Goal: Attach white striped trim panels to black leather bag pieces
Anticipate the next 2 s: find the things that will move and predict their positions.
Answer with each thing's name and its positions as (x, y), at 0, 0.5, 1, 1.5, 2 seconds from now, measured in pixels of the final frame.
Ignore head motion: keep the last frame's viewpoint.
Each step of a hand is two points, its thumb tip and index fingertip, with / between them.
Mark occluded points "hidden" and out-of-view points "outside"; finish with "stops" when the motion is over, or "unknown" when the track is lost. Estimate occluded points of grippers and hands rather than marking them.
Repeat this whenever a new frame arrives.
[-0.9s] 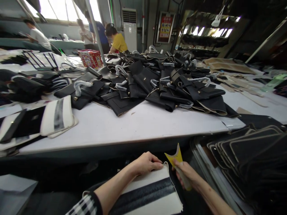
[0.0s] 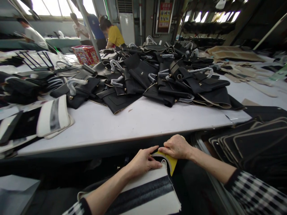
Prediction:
yellow forked scraper tool: (171, 159) (172, 161) (172, 165) (170, 176) (172, 180)
black bag with white striped base: (140, 193) (139, 194) (138, 195) (134, 199) (135, 199)
left hand: (162, 166)/(159, 147) (162, 165)/(162, 165) (162, 164)/(159, 168) (162, 163)/(159, 171) (161, 165)/(163, 163)
right hand: (160, 148)/(170, 151) (159, 151)/(169, 152) (159, 151)/(167, 156) (160, 156)/(167, 164) (164, 162)/(170, 169)

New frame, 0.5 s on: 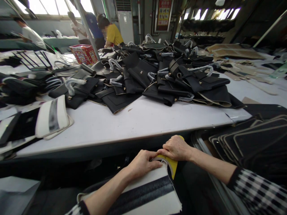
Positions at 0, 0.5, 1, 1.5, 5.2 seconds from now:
yellow forked scraper tool: (172, 160) (172, 165) (170, 175) (172, 180) (77, 177)
black bag with white striped base: (139, 195) (138, 195) (134, 199) (136, 199) hidden
left hand: (162, 165)/(162, 164) (163, 163)/(159, 168) (162, 163)/(159, 171) (161, 165)/(163, 162) unknown
right hand: (159, 151)/(169, 152) (159, 150)/(167, 155) (160, 156)/(167, 164) (164, 161)/(170, 168) (52, 210)/(77, 186)

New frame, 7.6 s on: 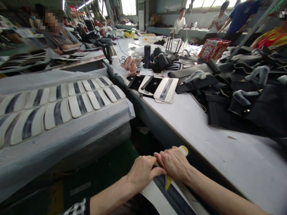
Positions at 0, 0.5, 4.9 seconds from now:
yellow forked scraper tool: (174, 164) (179, 175) (130, 208)
black bag with white striped base: (173, 198) (177, 203) outside
left hand: (165, 169)/(158, 170) (161, 159)/(164, 157) (158, 154)/(164, 152)
right hand: (156, 154)/(164, 162) (166, 160)/(171, 166) (137, 193)/(130, 182)

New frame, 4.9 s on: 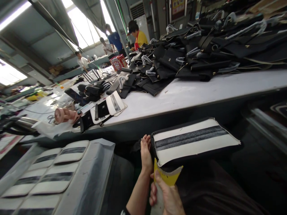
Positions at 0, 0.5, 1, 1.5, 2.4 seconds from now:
yellow forked scraper tool: (163, 186) (169, 180) (170, 174) (173, 170) (184, 171)
black bag with white striped base: (193, 139) (194, 135) (195, 131) (198, 132) (202, 133)
left hand: (145, 138)/(148, 133) (155, 134)/(157, 128) (154, 133)/(157, 128) (156, 132)/(157, 128) (171, 130)/(161, 125)
right hand: (155, 172)/(150, 178) (157, 166)/(157, 187) (159, 163)/(158, 181) (164, 161)/(162, 182) (177, 166)/(174, 187)

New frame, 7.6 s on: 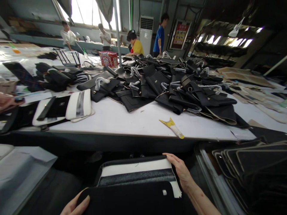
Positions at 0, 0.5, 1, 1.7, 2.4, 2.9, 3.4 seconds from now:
black bag with white striped base: (139, 175) (136, 180) (137, 172) hidden hidden hidden hidden
black rounded base panel: hidden (129, 214) (139, 214) (142, 184) (141, 179) (140, 175) (137, 181)
right hand: (168, 156)/(163, 154) (175, 165)/(166, 166) unknown

